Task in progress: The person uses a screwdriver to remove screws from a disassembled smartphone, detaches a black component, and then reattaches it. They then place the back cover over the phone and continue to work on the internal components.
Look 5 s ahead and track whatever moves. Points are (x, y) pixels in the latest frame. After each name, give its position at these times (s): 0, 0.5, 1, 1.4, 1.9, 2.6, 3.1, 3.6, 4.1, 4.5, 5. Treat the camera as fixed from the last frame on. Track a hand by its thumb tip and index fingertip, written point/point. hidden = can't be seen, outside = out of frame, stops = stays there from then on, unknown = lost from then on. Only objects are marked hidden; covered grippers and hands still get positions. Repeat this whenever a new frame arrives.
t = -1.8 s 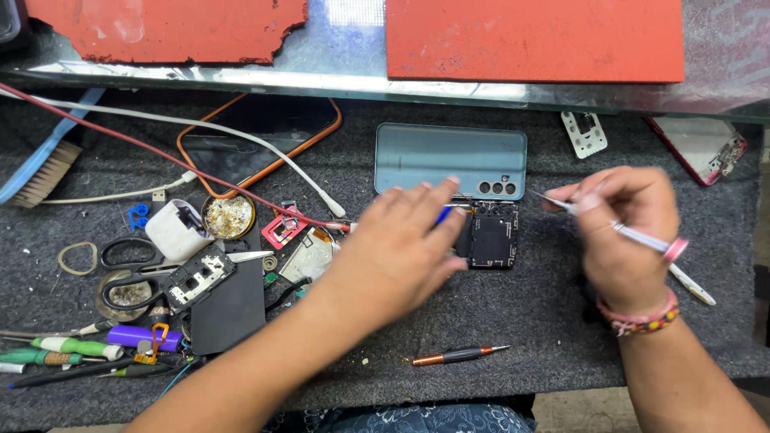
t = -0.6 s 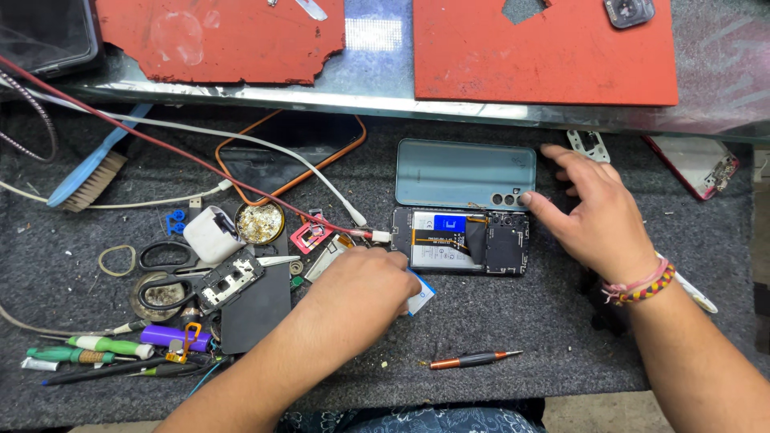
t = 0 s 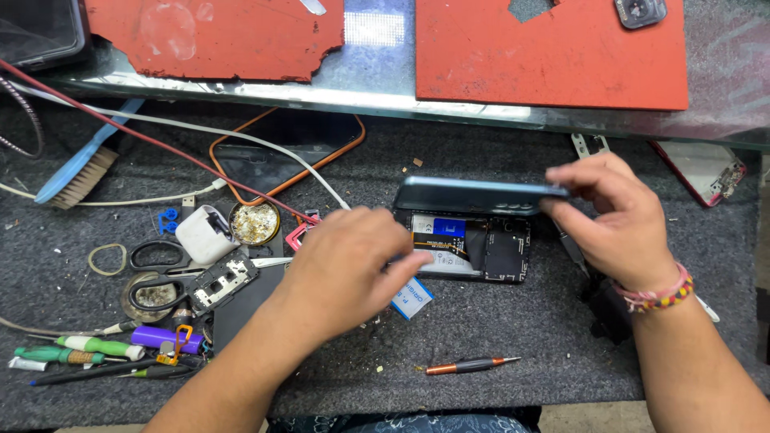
blue phone back cover: (481, 196) (479, 235) (477, 243) (469, 246) (483, 240) (481, 189) (474, 180) stops
small black camera lens bracket: hidden hidden hidden (573, 297) (573, 297) (571, 290) (504, 258) (499, 267) (517, 271) (509, 246) (505, 230)
left hand: (424, 263)/(398, 259) (485, 274)/(473, 190) (475, 293)/(503, 210) (448, 292)/(470, 224) (461, 275)/(454, 227) (411, 192)/(409, 147) (462, 254)/(465, 218) (489, 274)/(490, 258) (505, 293)/(504, 269) (491, 283)/(493, 251) (484, 277)/(491, 242)
right hand: (548, 208)/(553, 175) (542, 280)/(532, 257) (537, 290)/(531, 242) (597, 218)/(602, 204) (585, 268)/(599, 257) (569, 288)/(577, 274) (520, 260)/(507, 251) (507, 294)/(503, 263) (533, 282)/(534, 262) (526, 275)/(524, 255) (522, 250)/(518, 232)

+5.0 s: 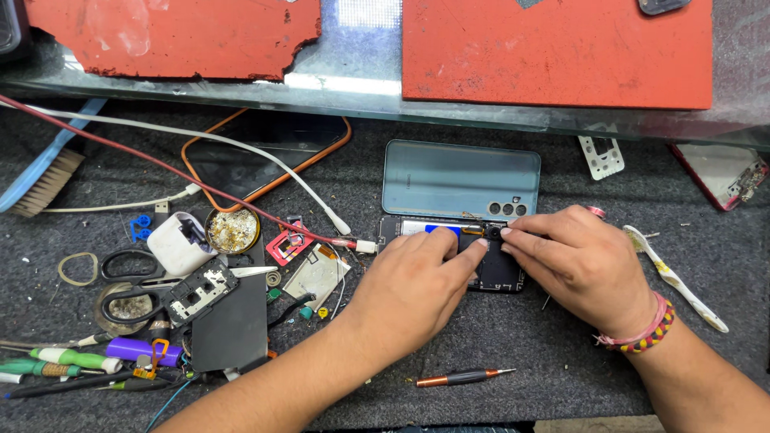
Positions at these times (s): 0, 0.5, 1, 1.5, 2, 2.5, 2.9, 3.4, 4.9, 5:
silver screwdriver with pink cap: (594, 213) (594, 213) (594, 213) (594, 213) (594, 213) (594, 213) (594, 213) (594, 213) (439, 281) (435, 280)
small black camera lens bracket: (494, 233) (498, 231) (499, 230) (509, 232) (508, 231) (510, 230) (512, 232) (506, 232) (478, 233) (478, 233)
left hand: (471, 285)/(480, 247) (490, 304)/(489, 237) (488, 304)/(490, 238) (487, 303)/(488, 237) (486, 302)/(488, 235) (486, 297)/(489, 235) (480, 299)/(491, 240) (477, 298)/(486, 238) (381, 312)/(389, 286) (381, 311)/(390, 282)
right hand: (513, 254)/(509, 236) (517, 256)/(509, 233) (519, 259)/(507, 233) (537, 257)/(527, 232) (539, 268)/(525, 238) (538, 257)/(527, 234) (537, 250)/(532, 233) (545, 242)/(536, 224) (463, 284)/(472, 242) (458, 284)/(468, 244)

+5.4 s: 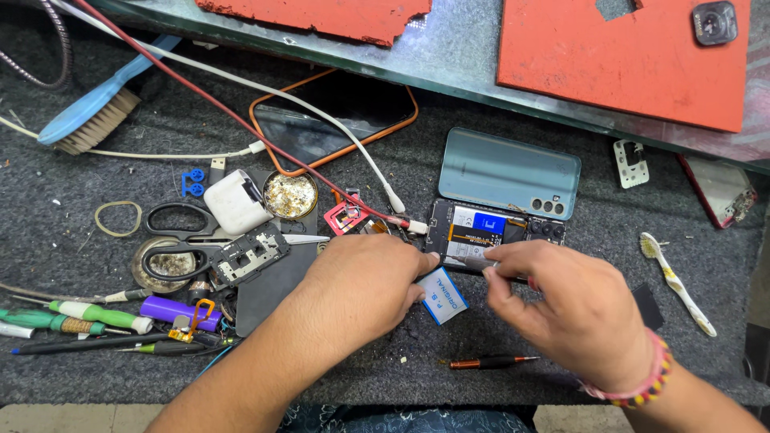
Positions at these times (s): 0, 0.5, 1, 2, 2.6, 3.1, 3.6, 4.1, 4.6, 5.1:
silver screwdriver with pink cap: (493, 266) (462, 260) (454, 264) hidden hidden hidden (491, 264) (590, 271) (622, 269) (647, 250)
left hand: (420, 296)/(435, 263) (422, 294)/(433, 267) (419, 295)/(431, 266) (419, 295)/(432, 266) (420, 293)/(426, 270) (421, 292)/(434, 263) (426, 286)/(432, 259) (429, 267)/(425, 267) (480, 277)/(474, 264) (560, 258)/(556, 252)
right hand: (485, 277)/(505, 264) (476, 292)/(494, 278) (504, 292)/(472, 278) (486, 292)/(469, 271) (495, 290)/(474, 274) (493, 296)/(461, 266) (514, 299)/(500, 277) (608, 297)/(610, 272) (637, 282)/(648, 270) (658, 258)/(669, 256)

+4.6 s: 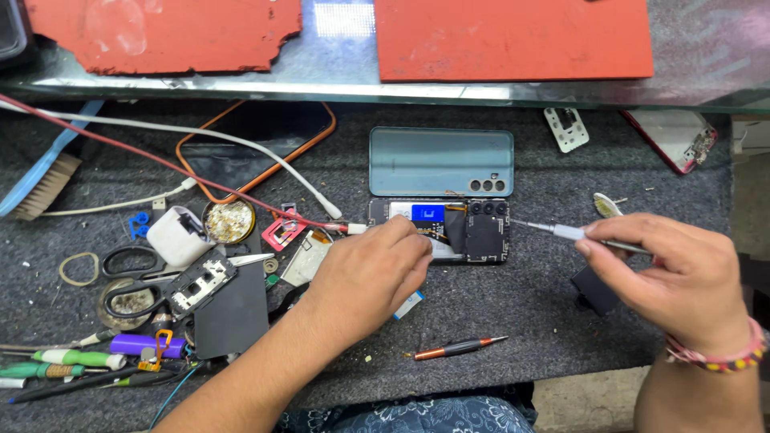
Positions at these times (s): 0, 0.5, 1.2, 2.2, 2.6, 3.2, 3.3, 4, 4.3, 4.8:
silver screwdriver with pink cap: (575, 235) (607, 210) (604, 213) (568, 239) (550, 262) (546, 267) (546, 267) (569, 241) (565, 241) (555, 238)
left hand: (426, 265)/(419, 254) (511, 234)/(507, 229) (500, 238)/(506, 224) (445, 282)/(469, 249) (483, 272)/(480, 245) (479, 275)/(479, 263) (480, 275)/(480, 263) (474, 275)/(477, 250) (471, 273)/(477, 250) (463, 272)/(476, 248)
right hand: (590, 246)/(599, 232) (618, 217)/(630, 212) (613, 220)/(623, 214) (572, 246)/(583, 238) (559, 272)/(569, 261) (552, 278)/(562, 267) (552, 278)/(562, 266) (577, 252)/(587, 245) (573, 253)/(583, 246) (560, 260)/(570, 245)

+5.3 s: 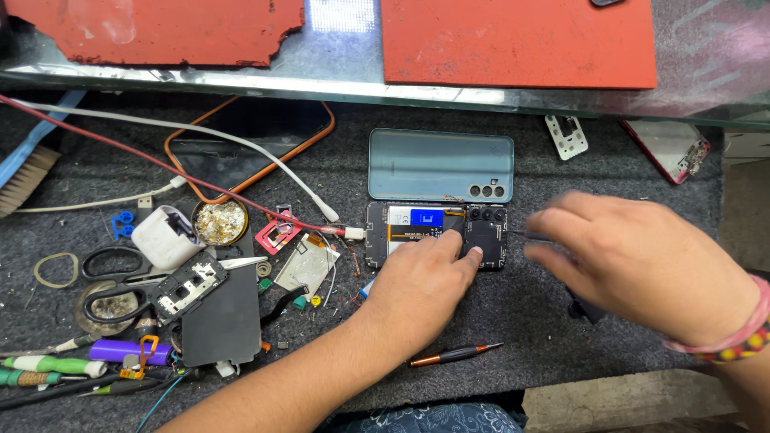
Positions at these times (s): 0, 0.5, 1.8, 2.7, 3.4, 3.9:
blue phone back cover: (440, 166) (440, 166) (440, 166) (444, 163) (445, 235) (446, 246)
silver screwdriver with pink cap: (534, 236) (540, 233) (550, 229) (542, 173) (551, 226) (553, 207)
left hand: (460, 276)/(474, 250) (458, 276)/(475, 250) (463, 273)/(473, 249) (387, 181)/(380, 155) (424, 230)/(409, 186) (437, 295)/(451, 203)
right hand: (536, 255)/(543, 233) (529, 247)/(539, 227) (535, 247)/(537, 214) (511, 186)/(531, 136) (533, 261)/(524, 227) (525, 239)/(517, 196)

